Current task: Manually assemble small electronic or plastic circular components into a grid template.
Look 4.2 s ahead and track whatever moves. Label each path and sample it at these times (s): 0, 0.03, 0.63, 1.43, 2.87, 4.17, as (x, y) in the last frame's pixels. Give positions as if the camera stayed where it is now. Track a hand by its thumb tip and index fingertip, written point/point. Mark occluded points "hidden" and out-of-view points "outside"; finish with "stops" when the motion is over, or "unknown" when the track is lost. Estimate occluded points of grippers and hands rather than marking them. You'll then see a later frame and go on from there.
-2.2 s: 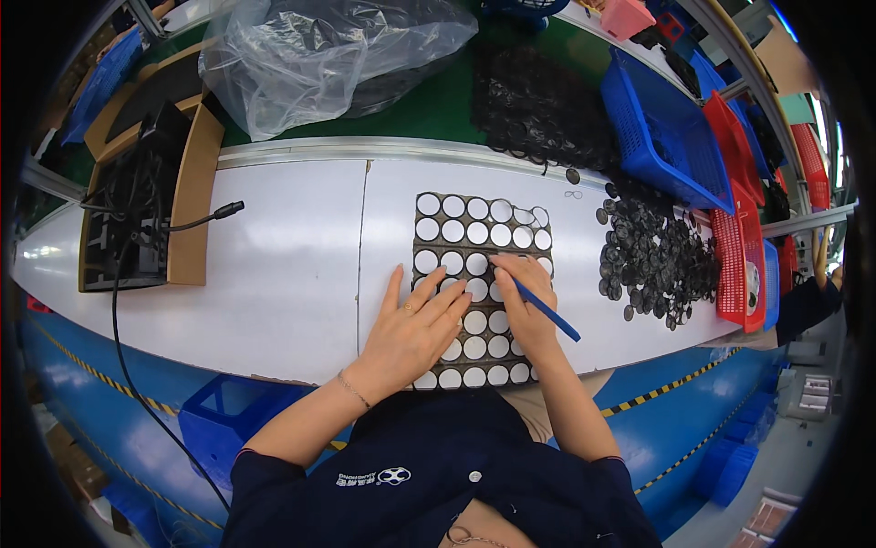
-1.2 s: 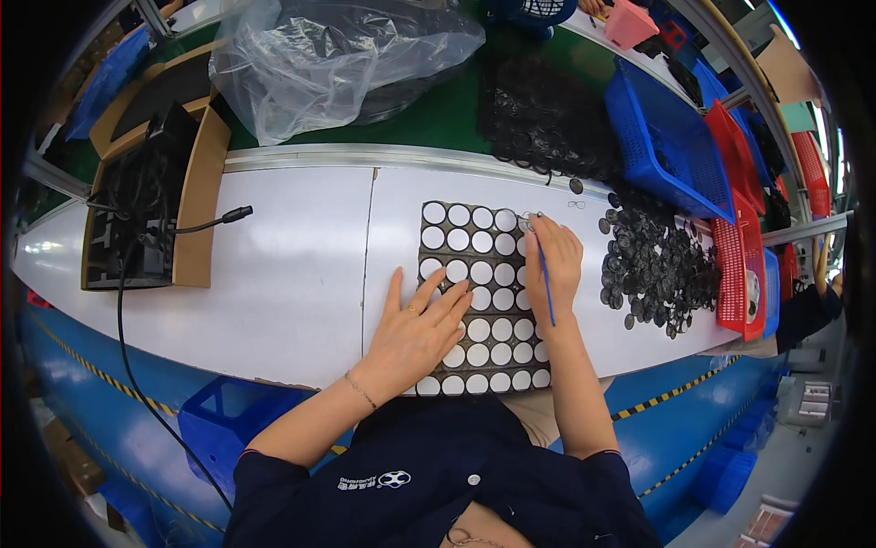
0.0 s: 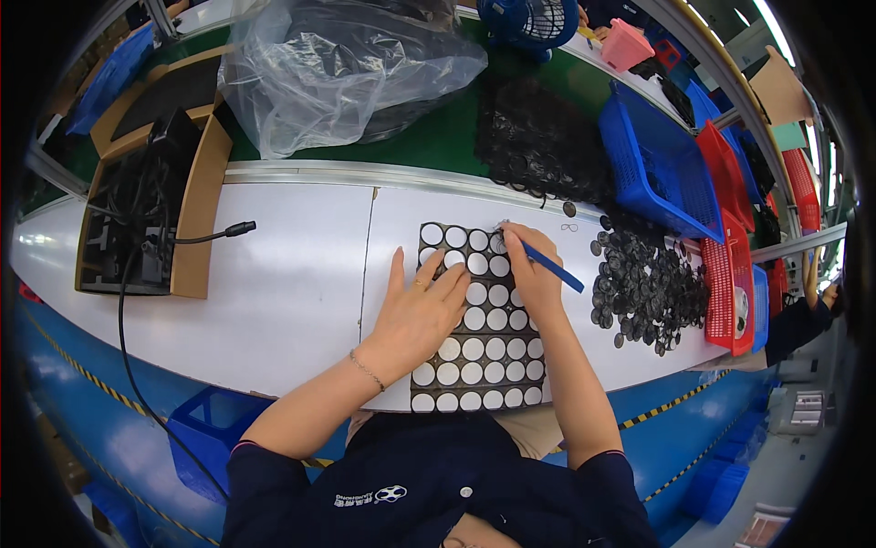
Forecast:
blue tweezers: (546, 262) (544, 264) (527, 267) hidden (572, 201) (509, 358)
small bunch of black mesh discs: (501, 229) (498, 232) (479, 241) (659, 175) hidden hidden
left hand: (460, 310)/(466, 274) (462, 306)/(467, 270) (463, 296)/(467, 258) (458, 299)/(464, 262) (449, 297)/(458, 261) (412, 352)/(427, 324)
right hand: (508, 236)/(506, 230) (503, 240)/(500, 235) (481, 254)/(481, 245) (666, 154)/(660, 163) (568, 229)/(570, 222) (467, 331)/(467, 313)

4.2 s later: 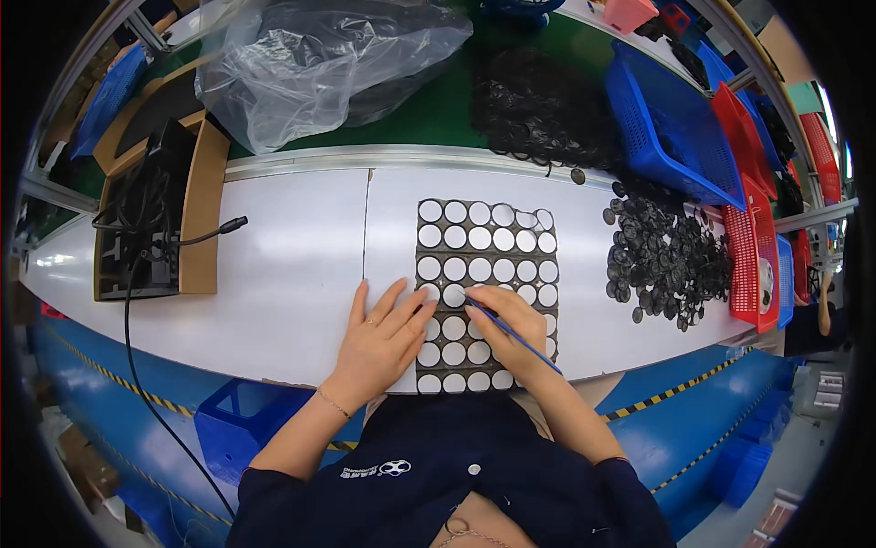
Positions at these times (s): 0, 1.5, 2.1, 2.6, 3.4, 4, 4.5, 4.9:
blue tweezers: (516, 337) (526, 297) (518, 301) (511, 305) (506, 268) (530, 228) (502, 243) (536, 201)
right hand: (472, 310)/(470, 291) (490, 268)/(493, 248) unknown

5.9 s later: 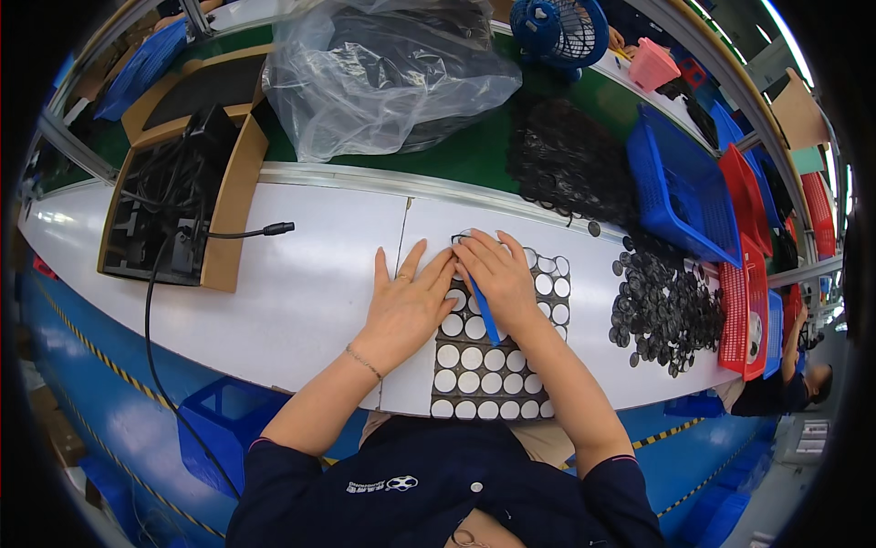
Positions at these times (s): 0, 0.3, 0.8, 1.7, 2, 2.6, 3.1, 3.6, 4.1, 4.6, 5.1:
blue tweezers: (483, 304) (542, 276) (507, 296) (521, 322) (512, 325) (532, 310) (508, 351) (495, 363) (659, 221) (693, 188) (711, 169)
small bunch of black mesh discs: hidden hidden hidden hidden (457, 299) (524, 248) (454, 322) (454, 322) (618, 186) (686, 202) hidden
right hand: (466, 259)/(467, 242) (500, 252)/(498, 240) (465, 285)/(461, 274) (479, 302)/(475, 290) (464, 316)/(458, 304) (506, 275)/(512, 257) (459, 340)/(455, 327) (453, 344)/(452, 328) (636, 189)/(628, 178) (693, 184)/(682, 193) (693, 179)/(684, 186)

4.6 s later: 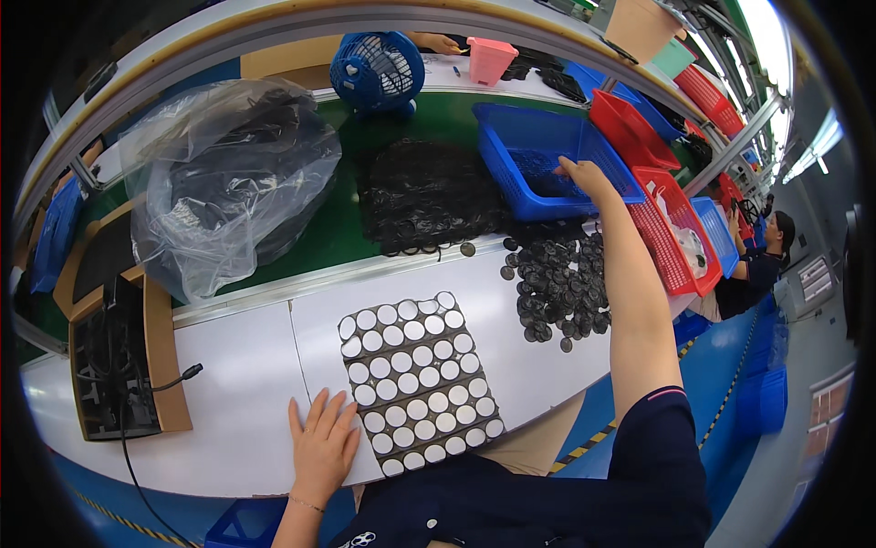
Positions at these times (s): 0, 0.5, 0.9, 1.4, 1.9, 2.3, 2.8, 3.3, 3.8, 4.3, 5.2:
blue tweezers: (550, 159) (570, 126) (584, 129) (604, 132) (494, 332) (683, 217) (465, 281) (386, 186) (426, 170) (429, 164) (640, 100)
black mesh sheet with empty round holes: (418, 379) (418, 379) (417, 382) (433, 384) (498, 398) (649, 226) (624, 225) (624, 225) hidden hidden hidden
black mesh sheet filled with round discs: hidden hidden hidden hidden hidden hidden hidden (431, 197) (428, 197) (420, 194) (522, 131)
left hand: (355, 431)/(352, 409) (367, 421)/(355, 400) (366, 416)/(363, 412) (392, 409)/(386, 405) (459, 382)/(461, 369) (410, 365)/(418, 349) (415, 342)/(418, 326) (399, 315)/(399, 300) (373, 190)/(363, 187) (393, 193)/(394, 196) (395, 206)/(395, 187)
right hand: (557, 151)/(553, 164) (555, 146)/(551, 157) (551, 153)/(555, 158) (572, 140)/(560, 147) (482, 364)/(474, 362) (670, 231)/(678, 227) (469, 289)/(469, 288) (399, 195)/(401, 189) (405, 192)/(405, 195) (407, 179)/(409, 190) (607, 97)/(595, 97)

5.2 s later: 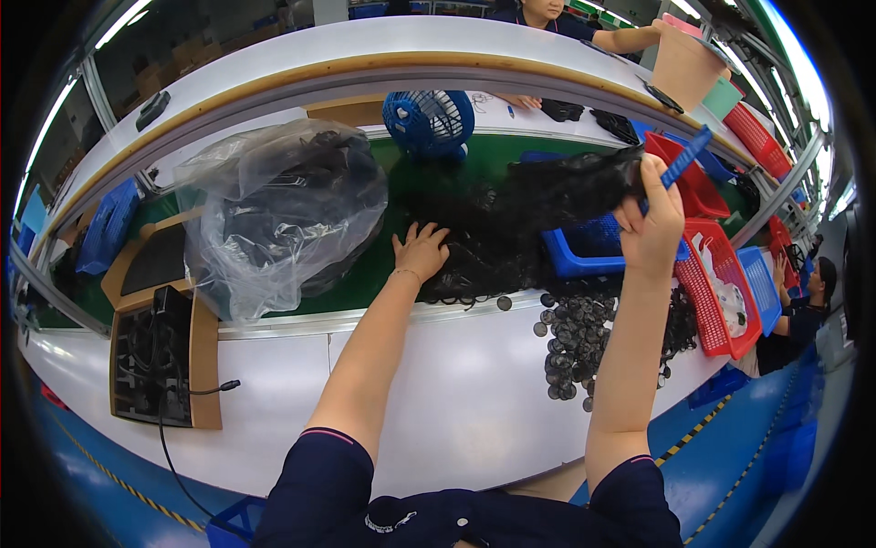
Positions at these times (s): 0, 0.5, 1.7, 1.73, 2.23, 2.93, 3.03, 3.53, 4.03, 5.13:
blue tweezers: (680, 162) (632, 349) (416, 472) (419, 482) (525, 435) (574, 406) (571, 417) (554, 366) (520, 388) (497, 312)
black mesh sheet filled with round discs: (564, 189) (550, 418) (467, 375) (469, 376) (463, 381) (463, 384) (461, 391) (453, 399) (455, 401) (460, 396)
left hand: (443, 249)/(444, 230) (543, 380)/(566, 329) (379, 342)/(398, 328) (371, 350)/(388, 332) (434, 475)/(433, 461) (411, 480)/(407, 475) (407, 492)/(404, 488) (401, 506)/(401, 493) (405, 421)/(405, 414) (399, 344)/(392, 339)
right hand: (647, 159)/(634, 160) (593, 377)/(589, 393) (450, 470)/(440, 443) (450, 475)/(441, 451) (521, 442)/(526, 430) (551, 429)/(556, 424) (546, 443)/(551, 437) (540, 391)/(549, 383) (515, 403)/(524, 386) (496, 336)/(506, 335)

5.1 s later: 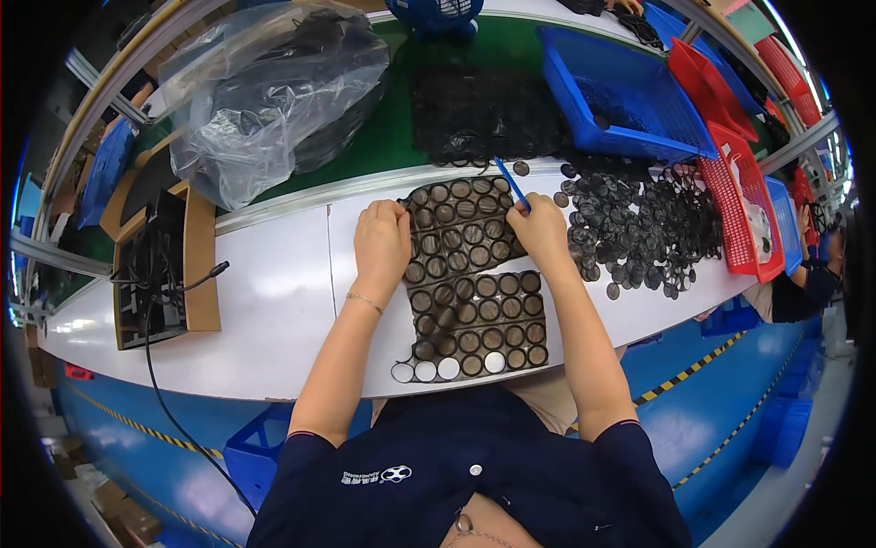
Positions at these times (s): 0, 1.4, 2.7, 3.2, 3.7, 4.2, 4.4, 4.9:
blue tweezers: (512, 185) (564, 238) (544, 349) (534, 269) (530, 264) (615, 262) (608, 339) (565, 400)
left hand: (405, 216)/(398, 212) (404, 266)/(394, 241) (408, 370)/(416, 354) (414, 357)/(414, 344) (531, 366)/(531, 362) (516, 364)/(536, 340) (494, 348)/(511, 314) (492, 382)/(517, 369)
right hand: (511, 211)/(522, 210) (548, 262)/(558, 259) (546, 358)/(549, 349) (541, 285)/(546, 282) (540, 281)/(547, 277) (590, 282)/(576, 275) (602, 320)/(570, 315) (535, 379)/(537, 368)

